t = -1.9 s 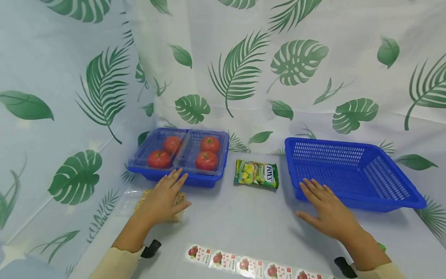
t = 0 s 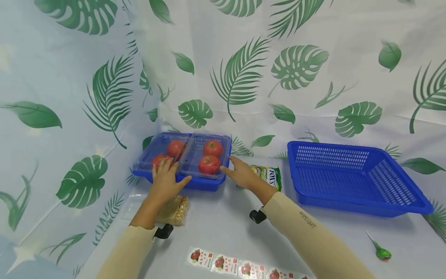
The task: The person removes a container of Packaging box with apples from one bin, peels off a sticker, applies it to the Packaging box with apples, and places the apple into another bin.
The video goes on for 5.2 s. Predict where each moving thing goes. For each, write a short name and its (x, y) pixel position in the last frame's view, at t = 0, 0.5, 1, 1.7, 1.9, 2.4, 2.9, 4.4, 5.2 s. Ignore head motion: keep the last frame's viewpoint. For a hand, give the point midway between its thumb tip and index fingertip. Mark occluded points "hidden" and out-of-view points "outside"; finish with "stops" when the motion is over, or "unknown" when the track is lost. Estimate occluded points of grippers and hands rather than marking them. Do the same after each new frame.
clear plastic box with two apples: (207, 156) (207, 156) (207, 156) (207, 153) (206, 151) (204, 153) (206, 156) (236, 191) (250, 212)
left hand: (193, 170) (193, 165) (196, 162) (195, 158) (194, 155) (189, 154) (187, 158) (207, 185) (222, 191)
right hand: (233, 161) (231, 158) (231, 157) (229, 150) (229, 150) (230, 152) (243, 146) (279, 181) (294, 219)

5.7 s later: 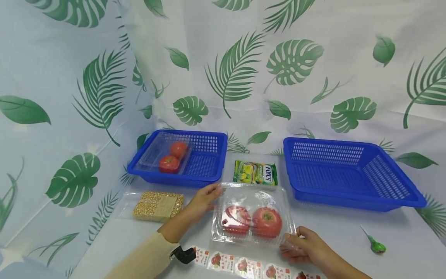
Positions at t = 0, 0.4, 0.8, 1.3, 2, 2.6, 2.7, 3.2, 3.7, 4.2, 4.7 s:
apple label sticker: (201, 257) (201, 257) (201, 257) (201, 257) (201, 257) (201, 257) (201, 257) (201, 257) (198, 256) (198, 256) (219, 251)
backing strip of apple stickers: (263, 270) (263, 270) (263, 270) (263, 270) (263, 270) (263, 270) (263, 270) (263, 270) (252, 263) (251, 267) (270, 267)
left hand: (229, 186) (232, 183) (232, 184) (233, 185) (233, 185) (216, 212) (212, 223) (204, 251) (203, 255) (205, 258) (226, 254)
right hand: (295, 236) (294, 235) (292, 233) (293, 235) (297, 236) (302, 248) (298, 256) (261, 272) (241, 265) (235, 266) (235, 246)

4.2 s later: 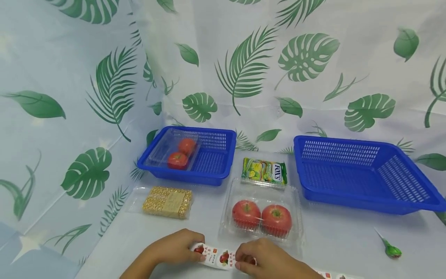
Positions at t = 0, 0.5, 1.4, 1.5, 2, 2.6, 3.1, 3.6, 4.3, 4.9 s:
apple label sticker: (205, 253) (226, 249) (249, 243) (249, 246) (243, 249) (242, 254) (243, 250) (247, 244) (252, 244) (259, 243)
backing strip of apple stickers: (258, 266) (277, 268) (306, 265) (307, 265) (303, 262) (307, 262) (307, 262) (313, 265) (316, 271) (313, 268)
left hand: (211, 255) (233, 251) (246, 249) (247, 250) (248, 256) (242, 267) (239, 261) (248, 256) (253, 253) (255, 247)
right hand: (242, 265) (242, 244) (260, 240) (258, 239) (249, 254) (246, 256) (248, 255) (251, 245) (256, 244) (266, 241)

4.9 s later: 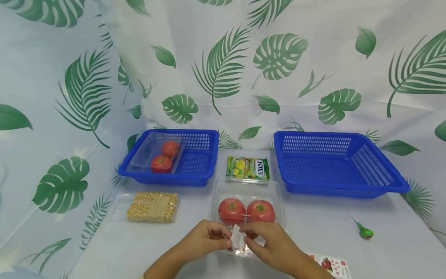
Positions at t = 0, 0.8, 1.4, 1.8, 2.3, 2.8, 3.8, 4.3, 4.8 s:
apple label sticker: (239, 237) (237, 242) (248, 226) (258, 217) (252, 203) (250, 202) (249, 198) stops
backing strip of apple stickers: (286, 255) (267, 253) (262, 250) (263, 254) (265, 257) stops
left hand: (239, 242) (208, 246) (199, 240) (203, 233) (202, 243) (202, 244) (198, 246) (198, 245) (213, 217)
right hand: (249, 235) (254, 245) (267, 228) (275, 216) (264, 194) (258, 190) stops

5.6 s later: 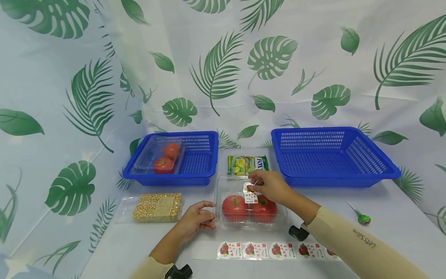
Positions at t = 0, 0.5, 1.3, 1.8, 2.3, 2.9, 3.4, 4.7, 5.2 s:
clear plastic box with two apples: (250, 203) (250, 203) (250, 203) (250, 203) (250, 203) (250, 203) (250, 203) (251, 204) (250, 216)
left hand: (223, 210) (223, 209) (222, 209) (222, 209) (222, 210) (222, 210) (222, 211) (222, 187) (232, 194)
right hand: (257, 183) (255, 183) (254, 184) (254, 183) (254, 189) (263, 206) (276, 203) (289, 200) (285, 191)

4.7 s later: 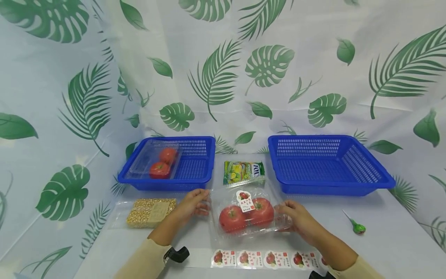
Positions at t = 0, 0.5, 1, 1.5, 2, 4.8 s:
clear plastic box with two apples: (247, 211) (246, 223) (245, 222) (247, 197) (256, 188) hidden
apple label sticker: (245, 201) (243, 206) (243, 206) (243, 187) (252, 177) hidden
left hand: (217, 193) (228, 200) (230, 205) (231, 195) (233, 194) (287, 173)
right hand: (284, 207) (281, 198) (284, 189) (274, 193) (284, 184) unknown

